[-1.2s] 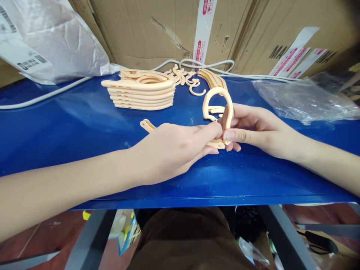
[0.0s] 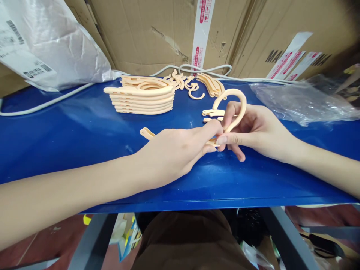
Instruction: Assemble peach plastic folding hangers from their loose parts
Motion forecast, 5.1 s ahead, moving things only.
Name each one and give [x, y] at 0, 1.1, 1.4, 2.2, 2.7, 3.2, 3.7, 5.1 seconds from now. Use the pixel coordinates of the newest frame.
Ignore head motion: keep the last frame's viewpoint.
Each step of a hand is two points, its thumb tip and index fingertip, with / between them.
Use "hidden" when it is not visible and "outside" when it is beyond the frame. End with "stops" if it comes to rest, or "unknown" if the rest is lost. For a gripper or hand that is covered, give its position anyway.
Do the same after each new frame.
peach plastic hanger hook: [242, 107] [248, 100] [241, 101] [225, 112] [226, 115] [228, 114] [231, 108] [222, 121]
left hand: [209, 141]/[214, 143] [209, 135]/[212, 137] [210, 136]/[213, 137] [216, 149]/[224, 147] [211, 151]/[235, 152] [213, 151]/[225, 152] [217, 152]/[227, 151] [204, 155]/[226, 158]
right hand: [215, 154]/[228, 131] [242, 87]/[228, 129] [235, 103]/[227, 128] [218, 123]/[221, 121] [219, 123]/[221, 126] [218, 125]/[225, 125] [219, 134]/[220, 124] [217, 146]/[224, 134]

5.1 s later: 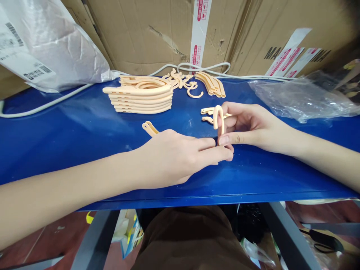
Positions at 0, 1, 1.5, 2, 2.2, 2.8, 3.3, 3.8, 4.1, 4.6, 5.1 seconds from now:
peach plastic hanger hook: [219, 119] [218, 123] [219, 126] [221, 126] [222, 126] [222, 126] [222, 124] [222, 123] [223, 121] stops
left hand: [203, 153]/[225, 156] [203, 152]/[224, 155] [210, 153]/[219, 159] [207, 152]/[221, 155] [204, 151]/[222, 156] [200, 154]/[221, 156] [201, 152]/[220, 158] [204, 154]/[220, 157] [205, 153]/[220, 157] [208, 156]/[215, 159] [209, 156]/[214, 159]
right hand: [214, 143]/[222, 131] [209, 144]/[214, 135] [210, 146]/[216, 147] [209, 147]/[215, 148] [209, 146]/[219, 148] [210, 149]/[221, 150] [209, 153]/[221, 150] [208, 151]/[220, 150] [209, 149]/[220, 150] [210, 149]/[217, 152] [211, 146]/[215, 150]

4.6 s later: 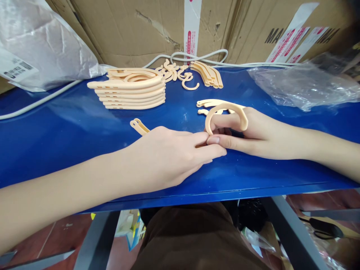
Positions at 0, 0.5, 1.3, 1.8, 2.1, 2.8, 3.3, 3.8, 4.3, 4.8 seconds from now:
peach plastic hanger hook: [219, 110] [219, 110] [219, 111] [219, 111] [218, 110] [220, 108] [220, 114] [226, 101] [229, 116] [219, 113]
left hand: [204, 152]/[213, 154] [205, 151]/[211, 154] [199, 149]/[211, 154] [197, 151]/[210, 155] [198, 152]/[212, 156] [199, 151]/[215, 151] [198, 152]/[212, 155] [204, 153]/[214, 153] [215, 156]/[196, 156] [214, 152]/[200, 151]
right hand: [206, 144]/[214, 147] [206, 140]/[212, 145] [209, 143]/[212, 145] [209, 143]/[212, 146] [210, 144]/[213, 145] [209, 143]/[212, 147] [205, 141]/[214, 144] [206, 140]/[223, 141] [207, 143]/[228, 138] [202, 127]/[219, 128]

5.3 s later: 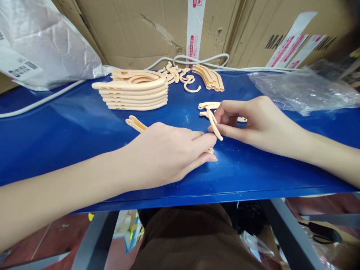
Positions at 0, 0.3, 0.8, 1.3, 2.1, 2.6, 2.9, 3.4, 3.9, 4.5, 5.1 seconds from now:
peach plastic hanger hook: [214, 124] [213, 119] [201, 126] [198, 129] [195, 133] [197, 110] [223, 88] [231, 100] [219, 111] [219, 113] [222, 118]
left hand: [215, 154]/[195, 156] [217, 154]/[201, 153] [214, 153]/[195, 157] [216, 153]/[196, 155] [213, 151]/[207, 150] [213, 144]/[196, 150] [211, 145]/[195, 151] [211, 147]/[195, 153] [210, 146]/[196, 153] [209, 147]/[197, 153] [210, 146]/[205, 151]
right hand: [210, 130]/[217, 131] [210, 126]/[215, 126] [209, 130]/[213, 130] [208, 136]/[212, 135] [211, 144]/[210, 140] [207, 121]/[217, 126] [216, 118]/[221, 119] [215, 96]/[226, 131] [209, 125]/[215, 134] [205, 131]/[213, 134] [207, 137]/[209, 144]

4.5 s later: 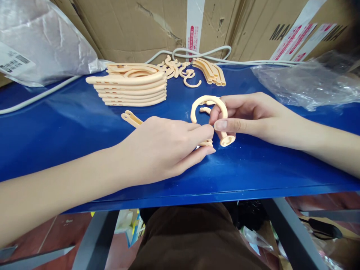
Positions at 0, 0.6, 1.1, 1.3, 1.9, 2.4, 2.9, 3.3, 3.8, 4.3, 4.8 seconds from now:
peach plastic hanger hook: [220, 107] [224, 114] [224, 117] [224, 118] [217, 126] [230, 90] [220, 104] [221, 109] [222, 108] [218, 116] [218, 116]
left hand: [210, 144]/[197, 151] [210, 143]/[205, 148] [206, 146]/[200, 151] [208, 146]/[199, 151] [207, 148]/[197, 151] [208, 139]/[191, 149] [211, 140]/[195, 148] [213, 145]/[207, 145] [214, 147]/[198, 153] [210, 144]/[223, 133] [207, 147]/[221, 132]
right hand: [205, 127]/[214, 130] [208, 134]/[210, 141] [209, 134]/[215, 142] [210, 134]/[216, 143] [210, 143]/[216, 149] [212, 110]/[219, 118] [209, 125]/[210, 117] [212, 142]/[217, 125] [211, 134]/[221, 126] [203, 146]/[223, 135] [201, 146]/[221, 136]

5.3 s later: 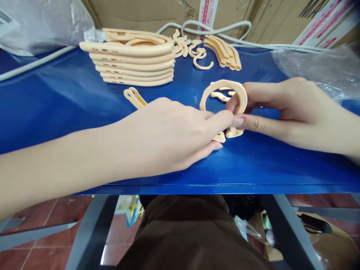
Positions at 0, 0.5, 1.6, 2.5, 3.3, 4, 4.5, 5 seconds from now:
left hand: [217, 137]/[225, 128] [213, 139]/[222, 126] [213, 136]/[197, 141] [214, 137]/[231, 122] [212, 137]/[222, 129] [212, 138]/[217, 130] [217, 137]/[213, 132] [211, 141]/[198, 143]
right hand: [226, 124]/[231, 127] [226, 124]/[223, 129] [225, 124]/[222, 129] [225, 124]/[221, 132] [221, 132]/[228, 127] [223, 137]/[227, 131] [223, 138]/[219, 137] [222, 134]/[215, 133]

